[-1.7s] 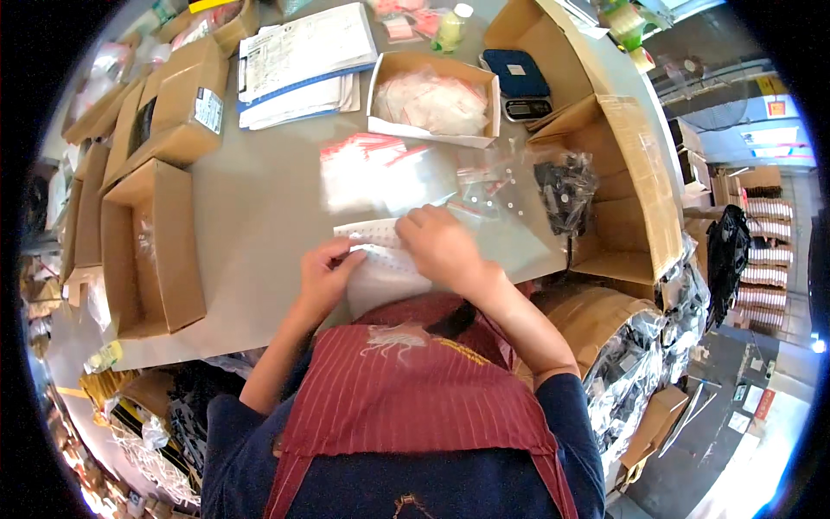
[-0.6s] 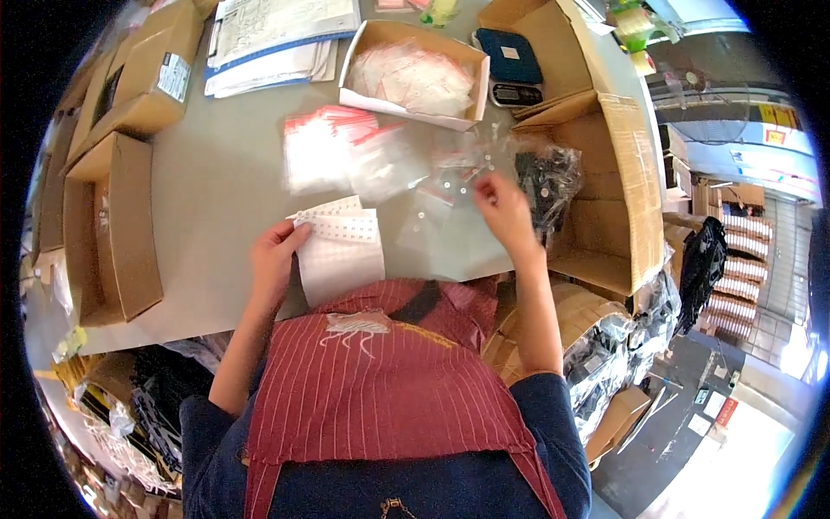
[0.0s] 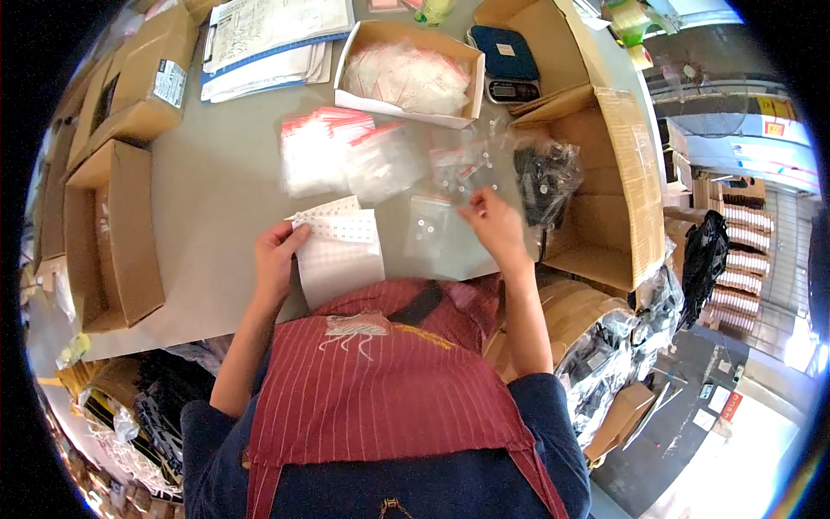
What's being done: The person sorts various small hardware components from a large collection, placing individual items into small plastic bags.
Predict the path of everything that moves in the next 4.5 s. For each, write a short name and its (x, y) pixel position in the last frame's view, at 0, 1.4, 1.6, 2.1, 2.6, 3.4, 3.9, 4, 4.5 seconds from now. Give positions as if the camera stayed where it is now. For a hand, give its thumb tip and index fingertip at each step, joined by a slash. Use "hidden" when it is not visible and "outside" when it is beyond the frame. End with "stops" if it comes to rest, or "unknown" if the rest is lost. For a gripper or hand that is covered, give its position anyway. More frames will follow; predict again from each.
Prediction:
small clear zip bag with buttons: (425, 227) (466, 157) (454, 47) hidden hidden hidden hidden hidden hidden
small clear zip bag with buttons: (432, 221) (470, 155) (457, 46) hidden hidden hidden hidden hidden hidden
small clear zip bag with buttons: hidden hidden (454, 203) (454, 203) (454, 203) (454, 203) (447, 209) (431, 224) (421, 215)
left hand: (304, 228)/(309, 232) (303, 226)/(308, 224) (305, 223)/(311, 222) (324, 235)/(325, 225) (314, 244)/(316, 233) (275, 219)/(280, 216) stops
right hand: (466, 215)/(475, 201) (446, 183)/(456, 187) (437, 78)/(443, 79) (365, 211)/(365, 203) (351, 228)/(347, 222) (445, 239)/(448, 232) (445, 220)/(458, 213) (438, 232)/(449, 224) (463, 221)/(465, 208)

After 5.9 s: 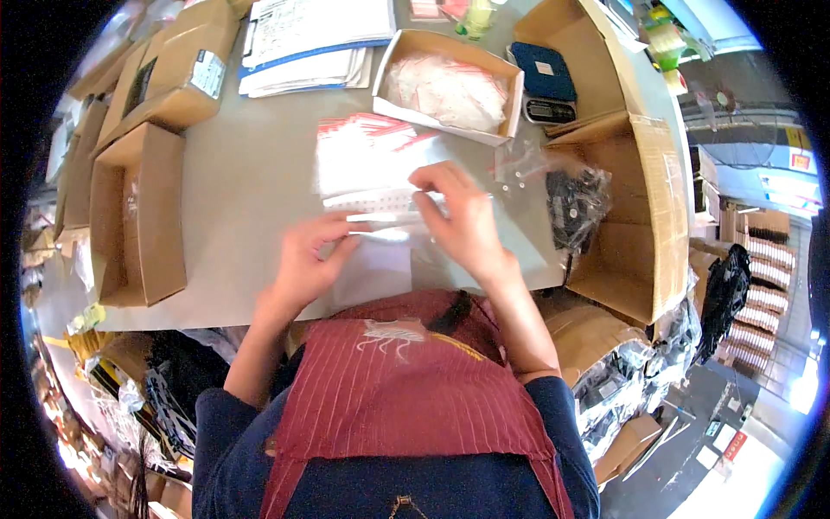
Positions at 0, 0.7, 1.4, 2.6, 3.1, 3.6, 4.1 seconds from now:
white printed paper sheets: (373, 243) (363, 253) (363, 260) (356, 251) stops
small clear zip bag with buttons: hidden (480, 221) (480, 221) (477, 224) (480, 224) (471, 224) (459, 229)
left hand: (350, 242)/(363, 226) (352, 239)/(358, 231) (340, 230)/(351, 236) (314, 219)/(323, 222) stops
right hand: (421, 200)/(417, 187) (386, 229)/(385, 218) (396, 268)/(383, 258) (490, 239)/(495, 230) (498, 233)/(510, 224) (456, 267)/(490, 240) (446, 264)/(472, 250)

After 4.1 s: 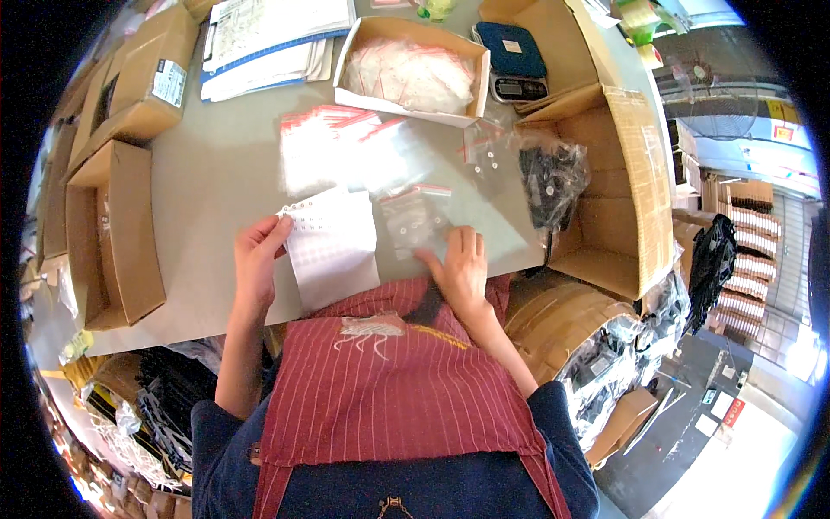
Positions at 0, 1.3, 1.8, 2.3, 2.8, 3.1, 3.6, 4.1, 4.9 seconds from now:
white printed paper sheets: (332, 247) (348, 240) (364, 242) (375, 251) (383, 259) (380, 261) (381, 266) (383, 250) (378, 244)
small clear zip bag with buttons: (407, 223) (479, 167) (475, 178) (477, 196) (477, 196) (477, 196) (477, 196) (470, 192) (456, 207)
small clear zip bag with buttons: (434, 215) (483, 166) (477, 174) hidden hidden hidden hidden hidden hidden
left hand: (286, 220)/(296, 219) (306, 221)/(312, 218) (333, 222)/(334, 234) (352, 239)/(356, 236) (366, 251)/(377, 241) (367, 256)/(381, 245) (365, 258)/(375, 255) (352, 242)/(362, 239) (342, 237)/(351, 231)
right hand: (424, 252)/(450, 236) (452, 215)/(468, 187) (446, 230)/(455, 196) (422, 225)/(419, 208) (412, 226)/(407, 217) (406, 232)/(405, 226) (409, 252)/(398, 245) (462, 204)/(467, 201) (456, 211)/(478, 205)

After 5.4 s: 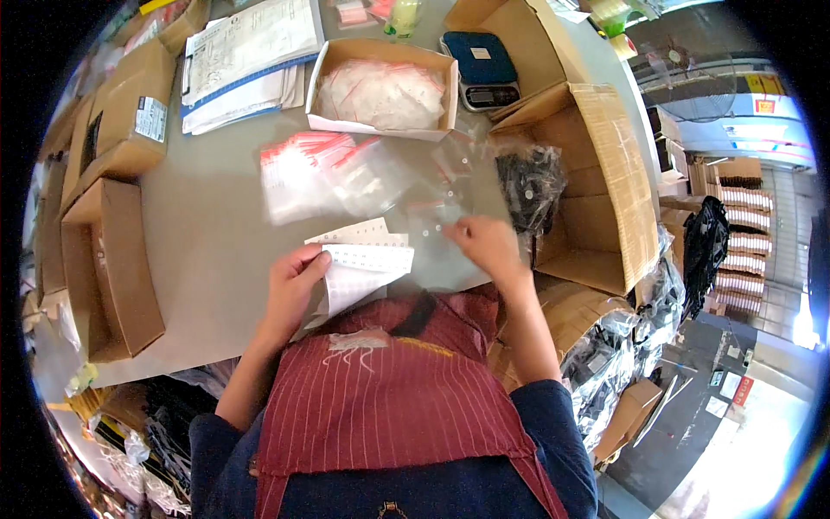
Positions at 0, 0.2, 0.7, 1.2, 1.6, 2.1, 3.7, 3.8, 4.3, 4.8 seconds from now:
white printed paper sheets: (362, 263) (368, 262) (374, 264) (377, 282) (379, 279) (367, 265) (362, 250) (364, 252) (351, 256) (349, 255)
small clear zip bag with buttons: hidden (470, 193) (458, 198) (461, 203) (461, 203) (453, 202) hidden (422, 235) stops
small clear zip bag with buttons: hidden hidden hidden hidden hidden hidden hidden (492, 215) (458, 229) (448, 221)
left hand: (326, 259)/(334, 254) (338, 258)/(345, 251) (344, 258)/(352, 252) (366, 277)/(375, 266) (362, 271)/(368, 261) (336, 257)/(343, 252) (321, 246)/(325, 238) (326, 247)/(332, 235) (312, 252)/(320, 241) (315, 249)/(320, 240)
right hand: (451, 227)/(465, 227) (470, 201)/(473, 193) (465, 205)/(471, 202) (391, 257)/(389, 246) (402, 244)/(394, 234) (458, 203)/(463, 199) (487, 242)/(483, 216) (492, 221)/(502, 197) (457, 241)/(459, 227) (462, 227)/(469, 229)

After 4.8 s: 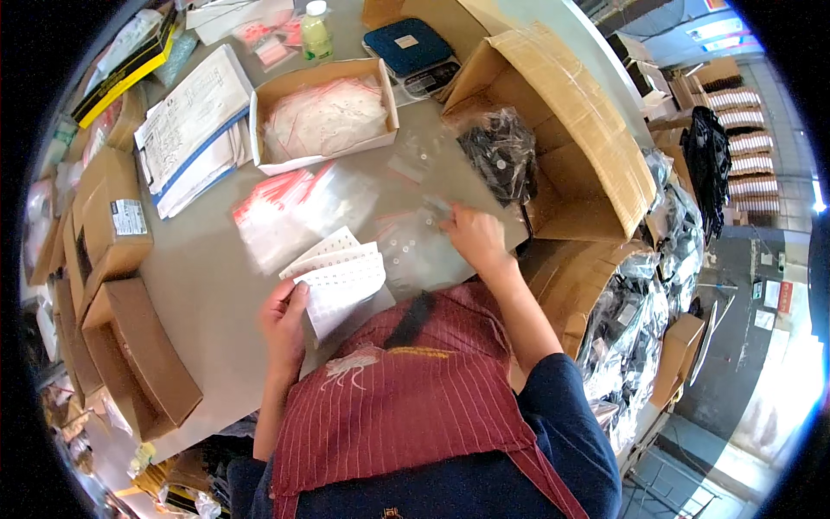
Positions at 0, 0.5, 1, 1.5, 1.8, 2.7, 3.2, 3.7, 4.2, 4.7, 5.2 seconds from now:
white printed paper sheets: (341, 282) (341, 278) (349, 281) (352, 279) (358, 276) (348, 295) (354, 302) (324, 293) (331, 286) (323, 294) (324, 294)
small clear zip bag with buttons: (415, 158) (417, 160) (425, 170) (425, 167) (410, 189) (435, 183) (435, 183) (442, 202) (436, 224) stops
left hand: (307, 286)/(311, 275) (301, 284)/(307, 269) (311, 285)/(316, 274) (321, 283)/(328, 272) (332, 283)/(337, 270) (344, 282)/(346, 276) (340, 281)/(349, 276) (279, 290)/(283, 281) (285, 284)/(289, 273) (296, 283)/(296, 270) (303, 285)/(303, 277)
right hand: (447, 219)/(456, 218) (431, 169)/(431, 145) (440, 166)/(441, 159) (443, 162)/(441, 151) (398, 191)/(402, 182) (356, 273)/(341, 260) (363, 273)/(348, 263) (446, 211)/(451, 207) (447, 162)/(452, 155) (360, 262)/(359, 242) (360, 270)/(346, 258)

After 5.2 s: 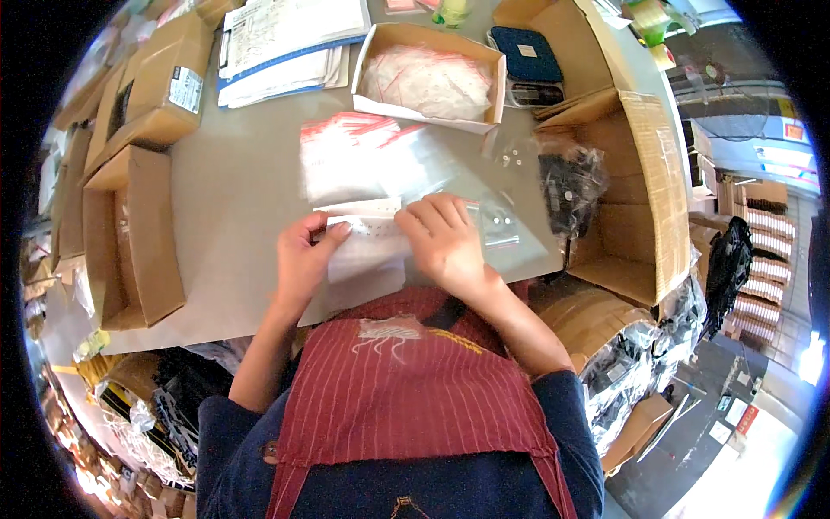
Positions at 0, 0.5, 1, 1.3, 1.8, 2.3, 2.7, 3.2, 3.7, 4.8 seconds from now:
white printed paper sheets: (366, 247) (339, 254) (343, 254) (342, 252) (342, 252) (343, 252) (348, 248) (356, 248) (363, 247) (341, 253)
small clear zip bag with buttons: (453, 237) (453, 237) (453, 237) (433, 247) (414, 259) stops
small clear zip bag with buttons: (499, 224) (499, 224) (499, 224) (499, 224) (499, 224) (497, 225) (513, 259) (483, 227) (509, 212) (509, 212)
left hand: (345, 229)/(347, 222) (301, 224)/(305, 219) (308, 224)/(312, 220) (307, 223)/(311, 218) (306, 223)/(311, 220) (308, 224)/(312, 221) (312, 220)/(316, 217) (324, 220)/(327, 213) (329, 225)/(333, 217) (302, 222)/(307, 216)
right hand: (413, 237)/(406, 220) (478, 227)/(480, 222) (465, 249)/(470, 243) (449, 254)/(467, 243) (451, 240)/(453, 232) (495, 243)/(503, 218) (508, 297)/(503, 272) (497, 218)/(502, 203) (409, 230)/(407, 219) (528, 191)/(532, 166)

